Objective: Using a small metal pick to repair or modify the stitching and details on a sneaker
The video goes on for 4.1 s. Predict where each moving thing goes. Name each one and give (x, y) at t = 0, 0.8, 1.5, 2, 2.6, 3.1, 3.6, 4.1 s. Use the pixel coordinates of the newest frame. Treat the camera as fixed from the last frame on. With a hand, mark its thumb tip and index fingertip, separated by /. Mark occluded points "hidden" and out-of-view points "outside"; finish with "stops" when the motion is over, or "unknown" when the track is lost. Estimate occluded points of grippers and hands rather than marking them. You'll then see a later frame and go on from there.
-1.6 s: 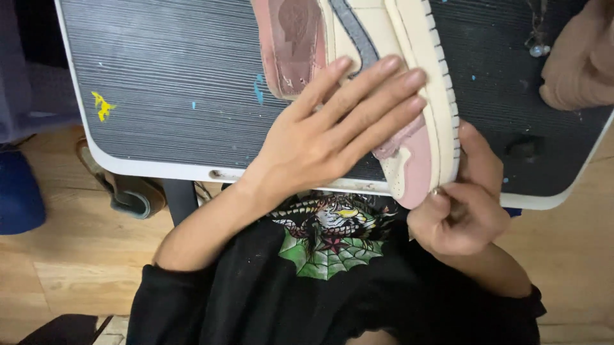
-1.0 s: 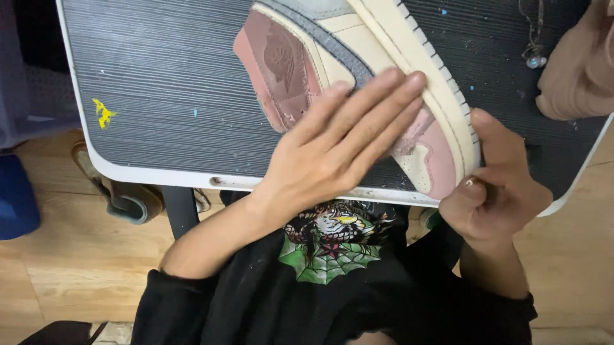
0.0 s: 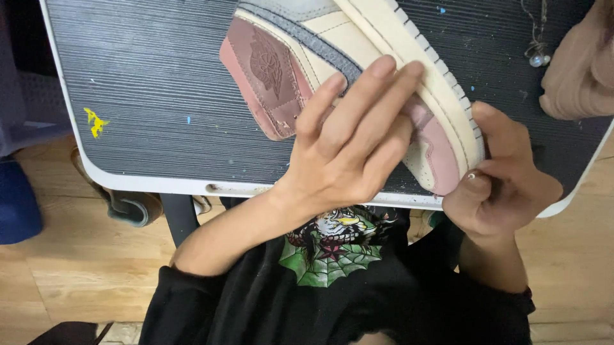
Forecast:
pink and cream high-top sneaker: (349, 73) (341, 78) (342, 76) (340, 76) (342, 76) (337, 74) (330, 90) (348, 129)
small metal pick: (473, 176) (474, 165) (466, 170) (468, 164) (467, 168) (483, 148) (397, 227) (353, 215)
left hand: (409, 114)/(403, 123) (339, 197)/(342, 197) (378, 131)/(389, 126) (361, 171)/(366, 167) (383, 127)/(384, 125) (338, 181)/(350, 187) (355, 175)/(345, 127) (326, 188)/(304, 199)
right hand: (474, 174)/(483, 163) (477, 167)/(492, 154) (472, 172)/(483, 159) (477, 167)/(486, 151) (473, 171)/(481, 158) (487, 153)/(493, 149) (383, 219)/(399, 205) (372, 221)/(365, 214)

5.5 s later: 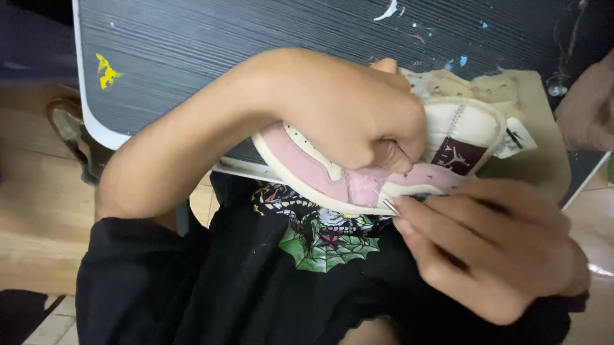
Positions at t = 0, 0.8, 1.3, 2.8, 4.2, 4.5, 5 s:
small metal pick: (394, 209) (416, 216) (415, 221) (419, 206) (409, 217) stops
left hand: (390, 147)/(362, 147) (413, 158)/(382, 169) (417, 163)/(385, 170) (415, 160)/(395, 178) (425, 175)/(388, 182) (424, 180)/(384, 179) (425, 180)/(384, 175)
right hand: (404, 227)/(413, 220) (409, 224)/(430, 240) (413, 229)/(441, 246) (419, 225)/(440, 237) (413, 230)/(427, 241) (415, 234)/(430, 244) (415, 233)/(428, 239)

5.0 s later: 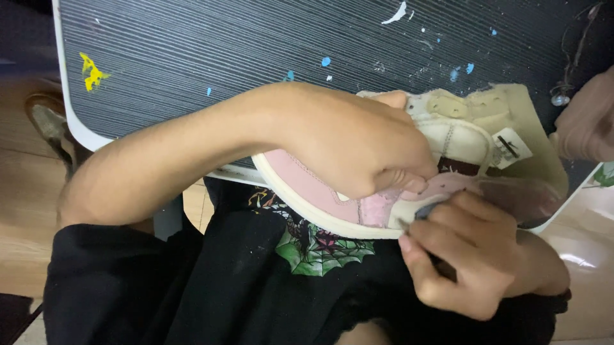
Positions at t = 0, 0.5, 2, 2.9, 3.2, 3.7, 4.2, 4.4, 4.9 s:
small metal pick: (405, 228) (404, 225) (397, 234) (395, 225) (391, 237) (393, 231) (394, 235) (387, 235) (383, 225)
left hand: (419, 188)/(377, 183) (415, 183)/(382, 186) (415, 190)/(372, 185) (409, 189)/(369, 178) (404, 189)/(367, 179) (410, 189)/(371, 182) (404, 183)/(369, 180) (407, 186)/(369, 177) (380, 177)/(365, 176)
right hand: (409, 241)/(422, 247) (403, 237)/(418, 237) (406, 239)/(411, 256) (405, 230)/(408, 249) (397, 239)/(417, 261) (404, 231)/(412, 257) (394, 246)/(399, 255) (390, 247)/(393, 253) (399, 246)/(392, 249)

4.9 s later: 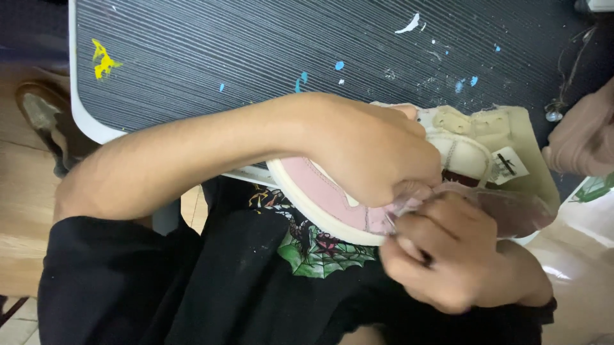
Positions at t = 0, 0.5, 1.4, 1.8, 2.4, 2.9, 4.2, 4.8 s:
small metal pick: (393, 227) (389, 229) (380, 234) (383, 229) (379, 236) (381, 236) (381, 241) (387, 239)
right hand: (411, 248)/(400, 252) (404, 258)/(395, 256) (395, 252)/(389, 252) (395, 252)/(388, 249) (394, 256)/(395, 262) (392, 257)/(398, 262) (398, 262)/(396, 262) (402, 266)/(400, 266)

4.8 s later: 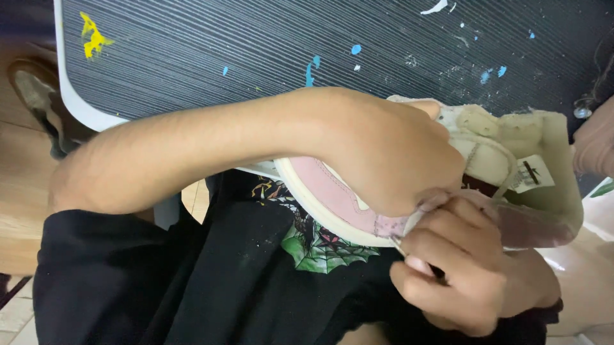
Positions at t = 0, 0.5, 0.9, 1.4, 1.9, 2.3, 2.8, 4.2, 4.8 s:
left hand: (405, 187)/(396, 187) (405, 188)/(394, 186) (407, 190)/(392, 188) (409, 194)/(396, 189) (401, 183)/(398, 185) (405, 191)/(398, 186) (406, 188)/(393, 188) (405, 199)/(392, 194) (407, 201)/(395, 195)
right hand: (416, 277)/(411, 274) (411, 279)/(408, 270) (415, 285)/(408, 273) (409, 280)/(410, 272) (414, 285)/(416, 276) (413, 286)/(406, 269) (410, 286)/(404, 270) (415, 271)/(409, 268) (413, 262)/(407, 258)

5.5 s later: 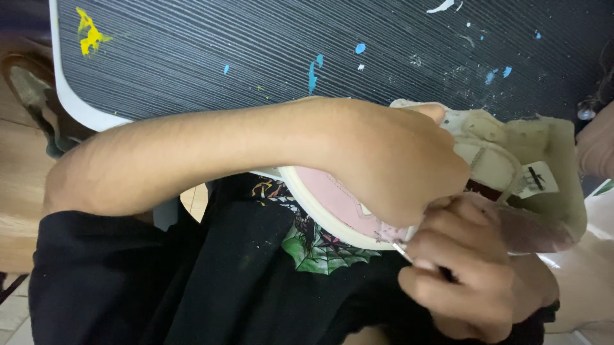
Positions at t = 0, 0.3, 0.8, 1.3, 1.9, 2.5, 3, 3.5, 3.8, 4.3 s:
small metal pick: (403, 252) (410, 247) (413, 253) (410, 262) (419, 239) (417, 246) (421, 244) (427, 242) (425, 249) (436, 251)
left hand: (402, 190)/(396, 198) (401, 193)/(397, 196) (403, 191)/(399, 195) (405, 189)/(401, 196) (404, 188)/(401, 196) (402, 188)/(404, 196) (399, 183)/(404, 193) (392, 180)/(408, 187) (413, 189)/(404, 195) (407, 184)/(409, 189)
right hand: (428, 290)/(413, 273) (432, 278)/(421, 269) (443, 293)/(426, 276) (435, 298)/(425, 278) (428, 269)/(428, 268) (435, 282)/(430, 272) (431, 279)/(429, 267) (427, 253)/(441, 265) (427, 271)/(434, 266) (434, 277)/(435, 267)

